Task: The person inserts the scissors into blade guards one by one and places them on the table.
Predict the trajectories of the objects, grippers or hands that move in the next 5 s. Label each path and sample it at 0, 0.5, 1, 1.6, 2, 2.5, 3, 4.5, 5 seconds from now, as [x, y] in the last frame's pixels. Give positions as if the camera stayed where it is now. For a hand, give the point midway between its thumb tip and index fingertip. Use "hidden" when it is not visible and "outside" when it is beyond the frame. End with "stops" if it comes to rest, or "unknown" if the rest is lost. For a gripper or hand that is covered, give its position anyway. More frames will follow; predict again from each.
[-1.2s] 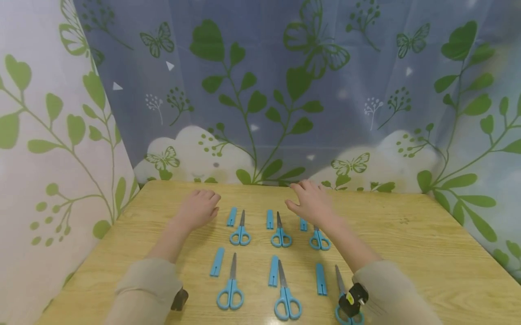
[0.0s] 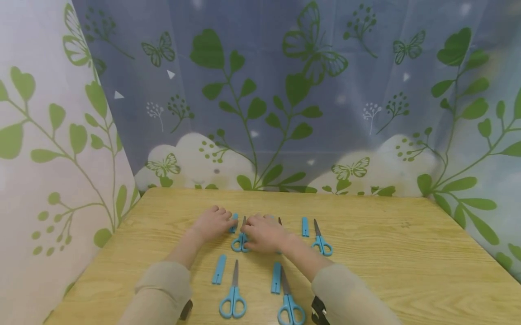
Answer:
blue-handled scissors: [242, 237] [242, 235] [242, 234] [244, 232] [245, 233] [247, 235] [252, 230] [272, 219] [277, 221]
blue blade guard: [234, 223] [229, 223] [223, 229] [220, 229] [218, 229] [217, 229] [217, 227] [228, 220] [240, 222]
left hand: [232, 221] [227, 222] [221, 221] [218, 222] [216, 222] [215, 223] [215, 221] [221, 216] [232, 217]
right hand: [244, 234] [241, 239] [240, 239] [247, 233] [252, 236] [256, 232] [260, 226] [282, 217] [286, 220]

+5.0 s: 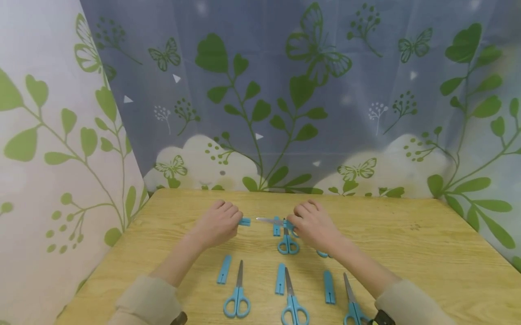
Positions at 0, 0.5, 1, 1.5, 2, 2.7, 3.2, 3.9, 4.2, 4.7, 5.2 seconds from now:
blue-handled scissors: [282, 222] [289, 227] [292, 231] [293, 233] [293, 235] [293, 235] [292, 236] stops
blue blade guard: [244, 222] [254, 225] [258, 227] [257, 229] [257, 230] [257, 232] [258, 233] [259, 234] [259, 233] [261, 235] [265, 235]
left hand: [237, 217] [247, 220] [252, 223] [251, 224] [251, 225] [252, 226] [252, 226] [253, 228] [253, 228] [254, 230] [259, 230]
right hand: [291, 221] [298, 224] [300, 227] [301, 230] [301, 232] [301, 233] [300, 233] [301, 235] [300, 236] [296, 236] [295, 234]

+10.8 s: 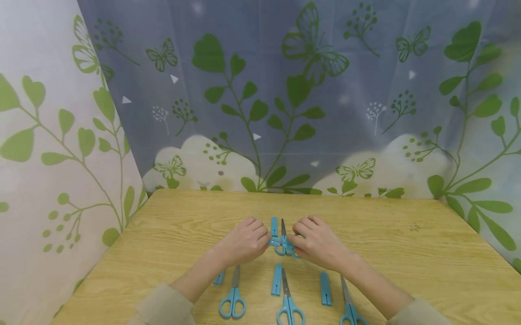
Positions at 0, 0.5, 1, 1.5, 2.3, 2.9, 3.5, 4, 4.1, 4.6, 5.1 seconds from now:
blue-handled scissors: [287, 242] [286, 242] [286, 243] [286, 243] [285, 243] [273, 240] [250, 236] [242, 238] [241, 239] [239, 243] [240, 243]
blue blade guard: [274, 241] [274, 241] [275, 243] [276, 242] [274, 241] [262, 236] [243, 230] [235, 233] [234, 235] [233, 238] [234, 239]
left hand: [268, 235] [269, 235] [269, 236] [270, 236] [268, 234] [255, 228] [238, 220] [230, 225] [231, 227] [230, 230] [230, 231]
right hand: [290, 238] [290, 238] [290, 238] [290, 238] [287, 237] [275, 237] [254, 234] [244, 236] [244, 238] [245, 243] [245, 239]

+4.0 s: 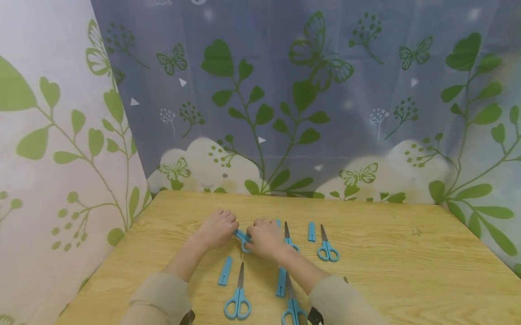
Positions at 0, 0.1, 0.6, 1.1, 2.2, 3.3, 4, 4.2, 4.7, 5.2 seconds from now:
blue-handled scissors: [239, 293] [239, 293] [239, 293] [239, 293] [239, 293] [238, 291] [243, 286] [245, 287] [249, 284] [254, 284]
left hand: [235, 227] [235, 228] [234, 232] [234, 233] [228, 235] [230, 258] [222, 259] stops
right hand: [248, 237] [248, 239] [249, 245] [249, 240] [242, 256] [234, 298] [246, 289] [248, 287] [253, 285] [262, 279]

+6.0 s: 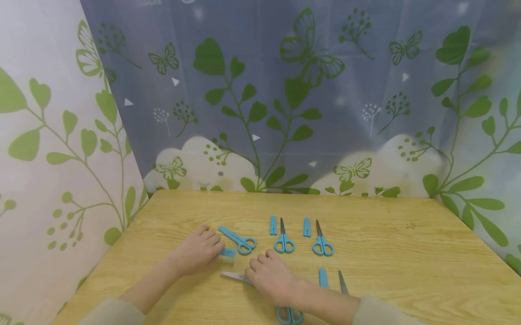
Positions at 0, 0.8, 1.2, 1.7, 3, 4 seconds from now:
blue-handled scissors: [248, 280] [251, 260] [267, 247] [285, 240] [291, 243] [288, 249]
blue blade guard: [227, 253] [233, 239] [239, 237] [247, 238] [254, 239] [268, 247]
left hand: [221, 247] [226, 235] [231, 230] [239, 230] [245, 233] [260, 240]
right hand: [253, 273] [258, 254] [273, 242] [291, 237] [297, 238] [292, 244]

